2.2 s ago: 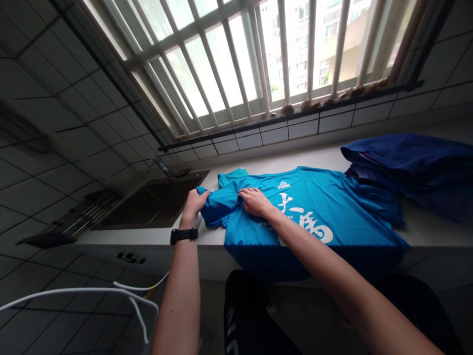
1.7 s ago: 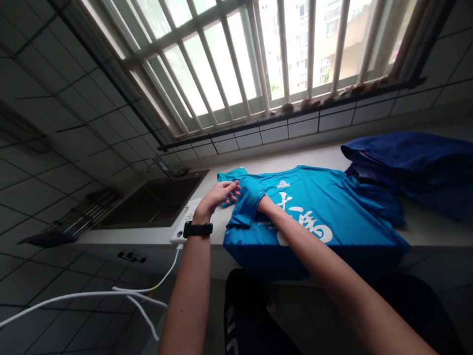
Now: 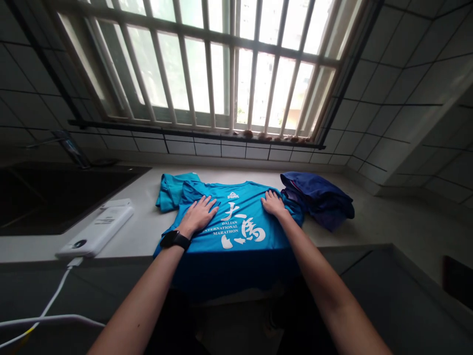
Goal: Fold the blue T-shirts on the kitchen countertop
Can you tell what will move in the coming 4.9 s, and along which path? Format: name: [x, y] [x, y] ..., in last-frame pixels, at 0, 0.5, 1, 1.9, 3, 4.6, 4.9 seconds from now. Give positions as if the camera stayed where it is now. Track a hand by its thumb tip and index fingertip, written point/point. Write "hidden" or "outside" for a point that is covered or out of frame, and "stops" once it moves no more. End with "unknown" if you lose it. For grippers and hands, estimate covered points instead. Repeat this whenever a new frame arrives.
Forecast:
right hand: [262, 198]/[263, 194] [294, 208]/[293, 208] [271, 193]/[267, 187] [263, 207]/[263, 199] [246, 190]/[246, 183] [255, 193]/[257, 192] [257, 181]/[257, 183]

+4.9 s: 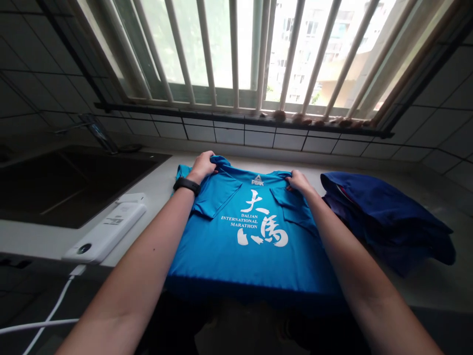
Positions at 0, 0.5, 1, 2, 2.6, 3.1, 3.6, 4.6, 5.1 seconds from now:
bright blue marathon T-shirt: [253, 237] [255, 230] [251, 245] [253, 250] [259, 239] [262, 247] [258, 252] [255, 244] [248, 233]
left hand: [218, 166]/[217, 162] [223, 157]/[226, 159] [188, 215]/[193, 219] [222, 238]/[228, 223] [236, 237]/[238, 218] [203, 255]/[217, 257] [189, 290]/[200, 292] [195, 279]/[206, 262] [243, 276]/[244, 274]
right hand: [286, 178]/[285, 180] [284, 161]/[283, 159] [315, 210]/[323, 209] [283, 230]/[281, 214] [288, 218]/[286, 203] [321, 261]/[315, 255] [316, 295]/[308, 270] [312, 248]/[308, 230] [283, 191]/[277, 182]

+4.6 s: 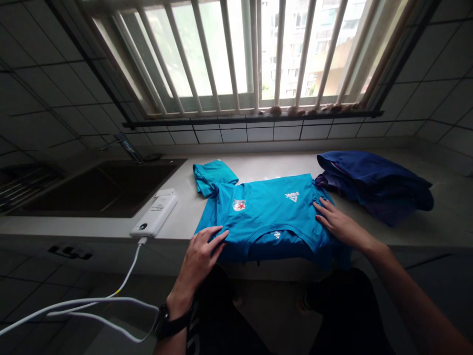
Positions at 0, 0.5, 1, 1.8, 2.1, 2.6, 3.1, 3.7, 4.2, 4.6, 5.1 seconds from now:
bright blue marathon T-shirt: [266, 217] [259, 211] [272, 211] [267, 215] [271, 214] [271, 214] [269, 218] [282, 210] [278, 209] [278, 208] [275, 192]
left hand: [223, 243]/[229, 232] [259, 235]/[260, 237] [231, 219]/[230, 211] [230, 204]/[235, 201] [233, 209]/[235, 202] [234, 214]/[231, 218] [259, 178]/[257, 172] [257, 254]/[261, 219] [240, 241]/[250, 241] [236, 209]/[235, 213] [257, 193]/[256, 185]
right hand: [315, 216]/[311, 204] [286, 175]/[279, 169] [310, 201]/[312, 198] unknown

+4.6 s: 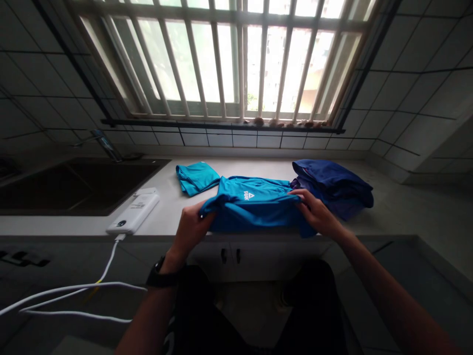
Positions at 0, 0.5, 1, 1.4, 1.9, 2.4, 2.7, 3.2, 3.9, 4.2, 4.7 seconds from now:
bright blue marathon T-shirt: [255, 205] [256, 193] [254, 193] [245, 204] [247, 213] [250, 204] [246, 207] [244, 219] [204, 176] [198, 184] [210, 186]
left hand: [218, 205]/[217, 210] [239, 194]/[239, 187] [239, 194]/[238, 187] [254, 218]/[240, 219] [220, 244]/[239, 235] [225, 202]/[223, 190] [240, 209]/[239, 197] [240, 219]/[233, 218] [198, 173]/[191, 170] [191, 179]/[179, 176] [201, 179]/[194, 181]
right hand: [295, 201]/[287, 195] [270, 193]/[263, 192] [258, 193]/[259, 185] [259, 191]/[253, 184] [277, 244]/[257, 235] [277, 198]/[271, 187] [253, 210]/[252, 197] [263, 212]/[266, 202] [210, 155]/[211, 142] [201, 174]/[211, 175] [220, 175]/[220, 173]

